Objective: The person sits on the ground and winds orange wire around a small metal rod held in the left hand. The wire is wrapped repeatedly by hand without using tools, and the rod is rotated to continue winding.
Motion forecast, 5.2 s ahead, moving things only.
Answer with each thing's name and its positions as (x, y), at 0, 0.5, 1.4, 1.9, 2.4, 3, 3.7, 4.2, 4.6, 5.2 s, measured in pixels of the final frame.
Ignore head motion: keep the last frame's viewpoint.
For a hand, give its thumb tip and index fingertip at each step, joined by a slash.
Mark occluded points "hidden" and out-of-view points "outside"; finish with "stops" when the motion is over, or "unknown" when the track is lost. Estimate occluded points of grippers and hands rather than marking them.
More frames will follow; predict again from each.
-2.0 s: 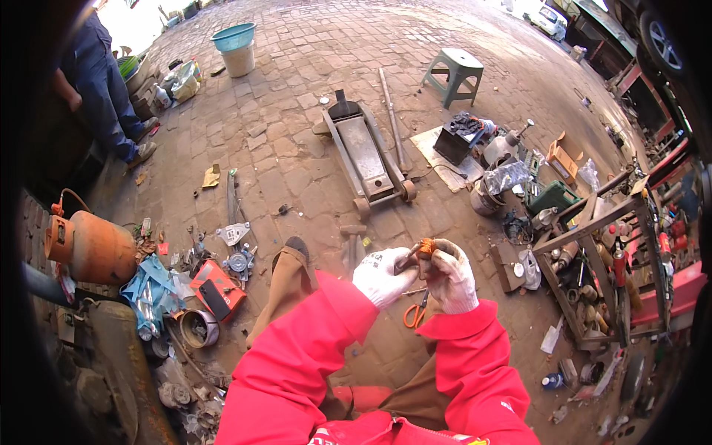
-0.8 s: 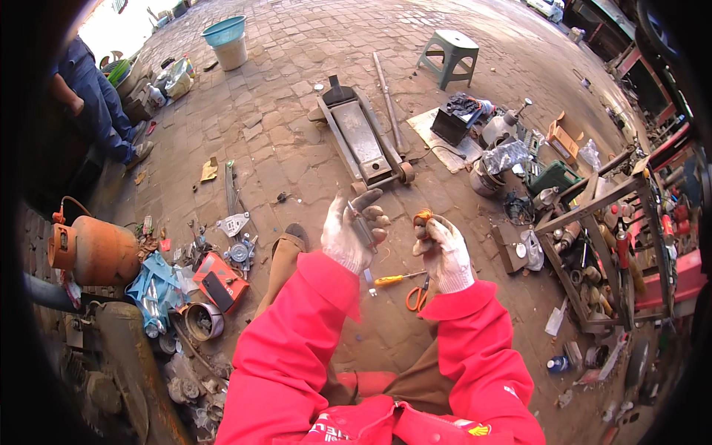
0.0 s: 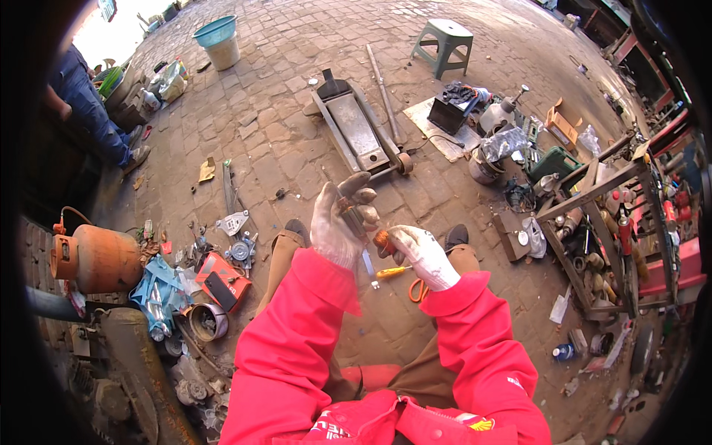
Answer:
small metal rotor with shaft: (352, 219) (351, 221) (351, 209) (377, 212) (378, 218) (364, 210) (358, 205) (369, 213) (392, 240) (392, 248)
orange copper wire coil: (383, 239) (379, 242) (405, 219) (413, 208) (399, 207) (400, 222) (398, 226) (410, 217) (427, 245) (428, 251)
left hand: (325, 185)/(361, 180) (334, 192)/(362, 184) (360, 195)/(368, 190) (396, 213)/(396, 199) (398, 216)/(400, 209) (386, 215)/(391, 205) (379, 202)/(379, 197) (386, 207)/(389, 208) (411, 241)/(413, 246) (417, 252)/(410, 262)
right hand: (391, 237)/(383, 240) (388, 241)/(378, 244) (423, 214)/(403, 210) (434, 214)/(409, 202) (403, 229)/(402, 205) (409, 229)/(398, 223) (409, 226)/(400, 221) (418, 220)/(406, 213) (442, 250)/(429, 256) (446, 246)/(430, 253)

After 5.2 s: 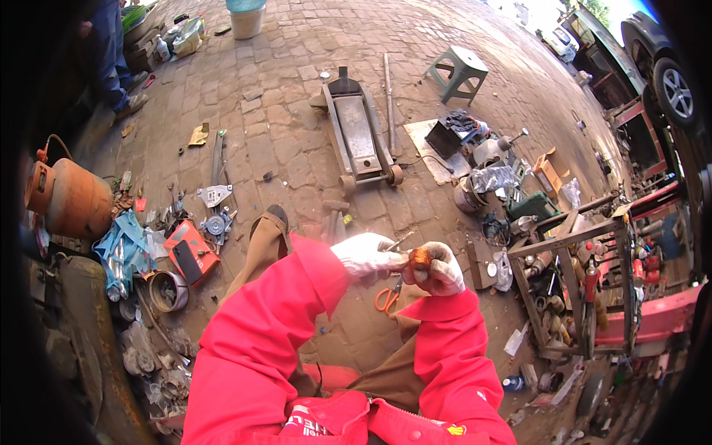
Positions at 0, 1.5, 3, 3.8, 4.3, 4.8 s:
small metal rotor with shaft: (384, 251) (341, 212) (368, 228) (362, 222) (368, 224) (373, 231)
orange copper wire coil: (419, 260) (358, 246) (374, 250) (366, 255) (368, 258) (366, 262)
left hand: (409, 259)/(398, 268) (323, 179)/(353, 186) (374, 202)/(389, 216) (367, 193)/(388, 217) (376, 202)/(391, 221) (385, 221)/(393, 230)
right hand: (438, 259)/(420, 263) (368, 251)/(357, 247) (358, 264)/(359, 242) (379, 257)/(364, 249) (379, 245)/(362, 251) (370, 248)/(360, 253)

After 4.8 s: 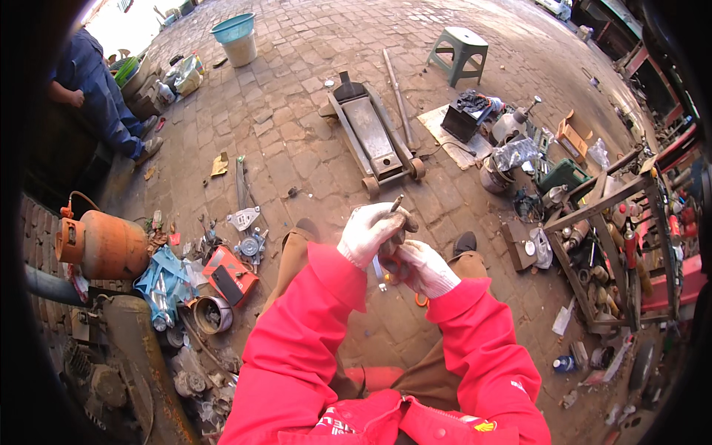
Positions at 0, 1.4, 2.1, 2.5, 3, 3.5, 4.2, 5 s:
small metal rotor with shaft: (388, 231) (387, 231) (371, 223) (377, 219) (396, 215) (397, 219) (410, 222) (423, 234)
orange copper wire coil: (390, 261) (391, 257) (398, 244) (409, 241) (428, 230) (437, 229) (449, 223) (448, 213)
left hand: (398, 220)/(409, 227) (395, 218)/(406, 224) (360, 182)/(385, 195) (384, 191)/(393, 194) (403, 222)/(406, 197) (411, 232)/(414, 205) (425, 228)/(426, 215) (436, 246)/(421, 214)
right hand: (393, 248)/(384, 253) (396, 249)/(384, 253) (411, 235)/(398, 235) (417, 236)/(409, 233) (440, 216)/(427, 226) (451, 217)/(449, 242) (463, 209)/(453, 225) (463, 212)/(451, 209)

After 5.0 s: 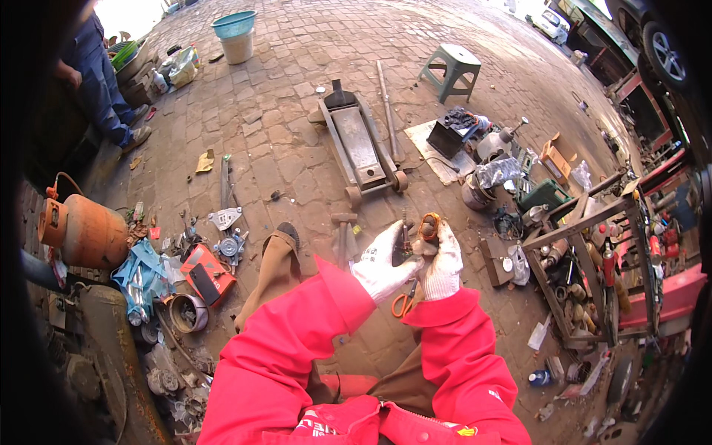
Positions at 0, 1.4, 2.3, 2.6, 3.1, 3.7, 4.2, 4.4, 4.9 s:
small metal rotor with shaft: (404, 245) (370, 221) (355, 214) (375, 226) (391, 226) (394, 248) (386, 241) (367, 230) (362, 229)
orange copper wire coil: (429, 226) (422, 214) (389, 244) (417, 244) (447, 231) (456, 220) (421, 223) (398, 232) (391, 252)
left hand: (416, 257)/(402, 225) (380, 232)/(379, 204) (372, 216)/(366, 193) (385, 226)/(389, 214) (398, 240)/(397, 209) (398, 232)/(406, 219) (387, 224)/(395, 207) (368, 212)/(371, 199) (372, 215)/(376, 201)
right hand: (445, 225)/(433, 221) (415, 229)/(421, 212) (397, 253)/(388, 242) (431, 244)/(415, 246) (464, 236)/(444, 238) (473, 224)/(457, 232) (416, 240)/(420, 220) (397, 244)/(396, 234) (404, 254)/(394, 245)

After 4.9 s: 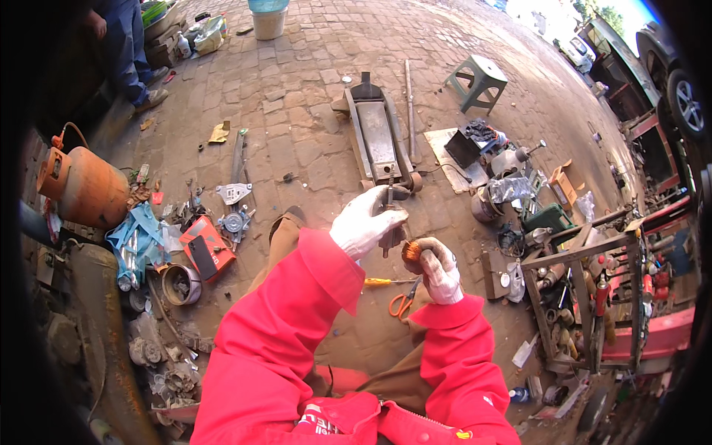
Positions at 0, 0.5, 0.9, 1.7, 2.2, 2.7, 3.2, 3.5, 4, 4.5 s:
small metal rotor with shaft: (388, 225) (406, 232) (389, 224) (400, 236) (392, 217) (405, 232) (409, 230) (410, 231) (417, 232) (423, 231)
orange copper wire coil: (412, 251) (447, 237) (461, 234) (434, 226) (422, 243) (437, 243) (438, 240) (441, 233) (448, 243) (450, 244)
left hand: (402, 213)/(405, 199) (419, 232)/(422, 218) (405, 215)/(399, 207) (409, 222)/(409, 215) (407, 217)/(408, 201) (423, 228)/(422, 221) (423, 233)/(412, 216) (422, 231)/(411, 214) (429, 233)/(422, 221) (434, 230)/(430, 225)
right hand: (425, 255)/(415, 245) (459, 235)/(446, 254) (476, 233)/(461, 244) (432, 238)/(432, 228) (418, 255)/(421, 241) (455, 246)/(441, 250) (456, 233)/(442, 251) (455, 234)/(439, 239) (464, 243)/(450, 245) (470, 244)/(453, 254)

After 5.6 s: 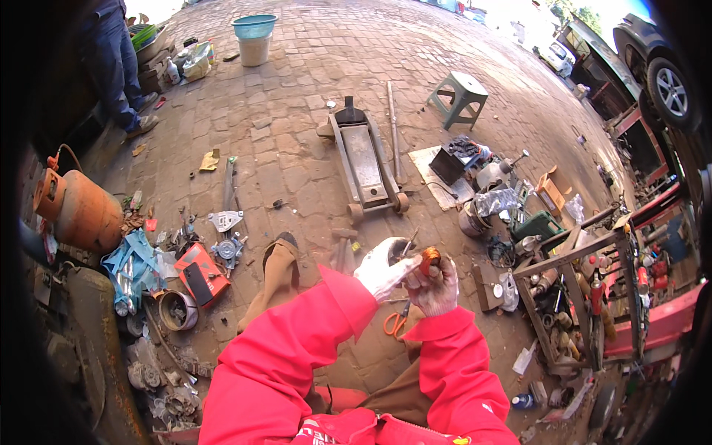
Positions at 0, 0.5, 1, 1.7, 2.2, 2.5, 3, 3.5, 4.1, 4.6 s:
small metal rotor with shaft: (402, 258) (407, 252) (402, 253) (394, 246) (382, 246) (376, 237) (390, 246) (407, 247) (376, 240) (380, 244)
orange copper wire coil: (431, 259) (435, 252) (423, 236) (411, 241) (417, 238) (403, 247) (407, 264) (430, 263) (451, 247) (411, 237)
left hand: (418, 257)/(407, 243) (415, 254)/(411, 244) (406, 252)/(408, 241) (404, 254)/(394, 240) (391, 240)/(384, 225) (388, 233)/(382, 213) (393, 236)/(400, 219) (402, 263)/(415, 228) (380, 233)/(380, 218) (385, 235)/(380, 216)
right hand: (443, 251)/(436, 272) (452, 245)/(437, 261) (422, 254)/(424, 234) (409, 257)/(408, 245) (408, 256)/(416, 241) (401, 259)/(404, 247) (413, 270)/(408, 262) (438, 263)/(428, 260) (465, 254)/(456, 248) (402, 260)/(413, 238)

